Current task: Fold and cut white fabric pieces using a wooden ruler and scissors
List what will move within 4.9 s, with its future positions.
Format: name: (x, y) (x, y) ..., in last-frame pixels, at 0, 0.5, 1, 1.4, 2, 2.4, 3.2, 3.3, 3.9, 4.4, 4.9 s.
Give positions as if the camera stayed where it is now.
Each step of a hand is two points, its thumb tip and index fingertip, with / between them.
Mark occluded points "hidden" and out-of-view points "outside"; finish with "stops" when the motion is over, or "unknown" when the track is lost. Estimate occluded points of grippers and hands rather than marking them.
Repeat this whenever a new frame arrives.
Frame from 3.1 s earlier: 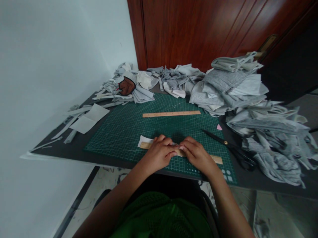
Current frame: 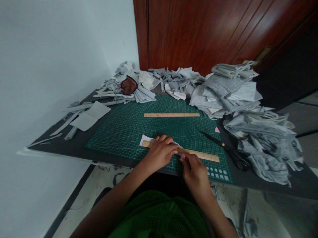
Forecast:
wooden ruler: (180, 151) (180, 151) (180, 151) (180, 151) (182, 152) (181, 151) (180, 152) (179, 151) (186, 146) (186, 143) (180, 141)
folded white fabric strip: (160, 143) (159, 143) (160, 143) (159, 143) (160, 144) (160, 144) (160, 144) (160, 143) (165, 137) (160, 140) (155, 144)
pink tailor's chalk: (183, 156) (183, 155) (184, 156) (182, 156) (198, 140) stops
left hand: (176, 151)/(179, 149) (177, 152)/(179, 150) (177, 152)/(179, 150) (177, 152)/(178, 150) (176, 152)/(179, 149) (175, 151)/(180, 149) (174, 152)/(176, 151) (174, 152)/(179, 145) (175, 155)/(175, 151) (173, 151)/(171, 145) (173, 152)/(166, 143)
right hand: (184, 158)/(180, 155) (184, 157)/(179, 152) (186, 158)/(181, 153) (184, 157)/(180, 153) (201, 141)/(197, 135) (210, 141)/(206, 137) (230, 155)/(229, 146) (222, 152)/(222, 143) (200, 153)/(200, 156) (190, 149)/(188, 143) (184, 149)/(182, 144)

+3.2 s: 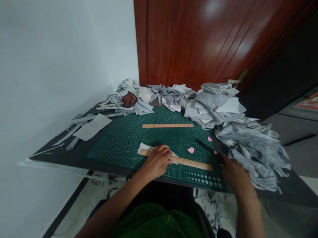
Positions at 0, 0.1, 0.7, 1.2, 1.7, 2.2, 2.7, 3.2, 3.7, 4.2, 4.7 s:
wooden ruler: (176, 160) (176, 160) (182, 155) (182, 151) (176, 150) (170, 159) (169, 159) (170, 159) (174, 160) (175, 158) (169, 157)
folded white fabric strip: (157, 153) (157, 152) (162, 146) (157, 149) (152, 152) (151, 161) (151, 161) (152, 161) (151, 161) stops
left hand: (170, 160)/(173, 160) (170, 160)/(175, 153) (171, 164)/(172, 159) (170, 159)/(167, 153) (169, 161)/(163, 152) (167, 160)/(161, 156) (161, 155)/(160, 153) (159, 158)/(168, 152) (163, 156)/(162, 155) (164, 161)/(162, 152) (164, 160)/(162, 155)
right hand: (224, 162)/(223, 154) (216, 160)/(215, 151) (195, 162)/(195, 164) (185, 157)/(183, 152) (180, 157)/(178, 152) (172, 171)/(171, 158) (174, 167)/(170, 157) (176, 167)/(171, 158) (184, 168)/(180, 168) (190, 169)/(179, 165) (174, 170)/(167, 168)

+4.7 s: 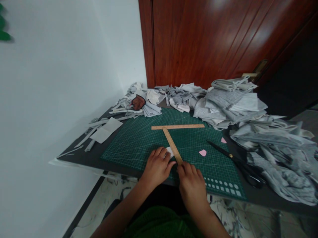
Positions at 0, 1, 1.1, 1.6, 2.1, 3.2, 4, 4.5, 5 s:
wooden ruler: (179, 159) (182, 166) (183, 168) (180, 179) (182, 180) (184, 179) stops
folded white fabric strip: (160, 163) (161, 161) (160, 161) (163, 162) (161, 160) stops
pink tailor's chalk: (203, 153) (203, 153) (201, 153) (203, 154) hidden (189, 151) (186, 152) (184, 150) (183, 149)
left hand: (174, 162)/(171, 157) (173, 166)/(177, 156) (173, 167)/(179, 158) (173, 165)/(181, 168) (176, 166)/(180, 164) (179, 169)/(183, 167) (178, 169)/(183, 162) stops
right hand: (184, 173)/(178, 171) (193, 166)/(188, 161) (202, 158)/(200, 151) (204, 155)/(202, 154) (189, 160)/(178, 155) (188, 151)/(185, 151) (187, 152)/(182, 153) (185, 151)/(182, 149) (186, 149)/(181, 147)

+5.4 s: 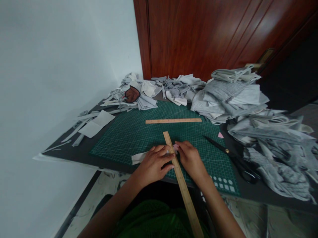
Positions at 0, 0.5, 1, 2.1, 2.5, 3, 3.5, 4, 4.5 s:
wooden ruler: (180, 177) (180, 177) (180, 177) (179, 177) (179, 177) (177, 171) (193, 161) (192, 153) (190, 163)
folded white fabric strip: (154, 155) (154, 154) (154, 155) (153, 155) (154, 154) (154, 152) (175, 167) (175, 171) (164, 173)
pink tailor's chalk: (176, 146) (175, 147) (175, 148) (191, 143) hidden hidden hidden hidden hidden
left hand: (173, 167)/(176, 158) (172, 167)/(176, 159) (172, 166)/(176, 158) (172, 166)/(176, 157) (169, 163)/(165, 158) (171, 169)/(167, 157) (177, 191)/(174, 185) (176, 176)/(178, 158) (165, 170)/(169, 163)
right hand: (179, 147)/(172, 144) (178, 148)/(171, 145) (179, 150)/(172, 150) (191, 142)/(190, 143) (175, 157)/(179, 159) (179, 186)/(184, 176) (193, 164)/(196, 170) (192, 153)/(194, 160) (188, 159)/(196, 169)

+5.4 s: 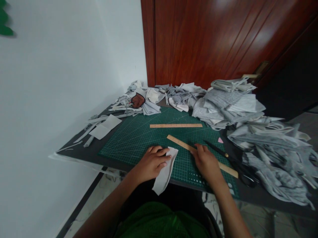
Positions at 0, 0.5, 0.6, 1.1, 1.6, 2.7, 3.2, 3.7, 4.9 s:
wooden ruler: (199, 154) (199, 154) (186, 152) stops
folded white fabric strip: (165, 171) (165, 168) (165, 160) (159, 155) (158, 154) (159, 157) stops
black scissors: (234, 161) (234, 161) (234, 161) (233, 160) (243, 172) (242, 213) (192, 219) (180, 207) (180, 199)
left hand: (165, 164)/(173, 160) (169, 164)/(173, 164) (177, 165)/(175, 159) (168, 163)/(172, 155) (176, 171)/(171, 164) (173, 167)/(174, 169) (172, 166)/(174, 169) (171, 168)/(175, 170) (174, 170)/(177, 167)
right hand: (194, 151)/(194, 147) (199, 148)/(199, 146) (200, 147)/(198, 143) (244, 174)/(234, 160) (255, 196)/(252, 182) outside/(238, 211) outside/(186, 225) (180, 227)/(179, 208) (177, 215)/(179, 202)

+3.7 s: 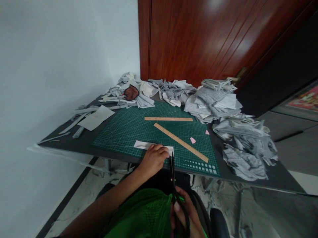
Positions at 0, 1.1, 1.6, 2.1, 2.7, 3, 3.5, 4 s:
black scissors: (174, 187) (174, 181) (174, 181) (173, 182) (173, 183) (173, 183) (174, 175) (173, 173)
right hand: (175, 201)/(172, 189) (172, 193)/(173, 184) unknown

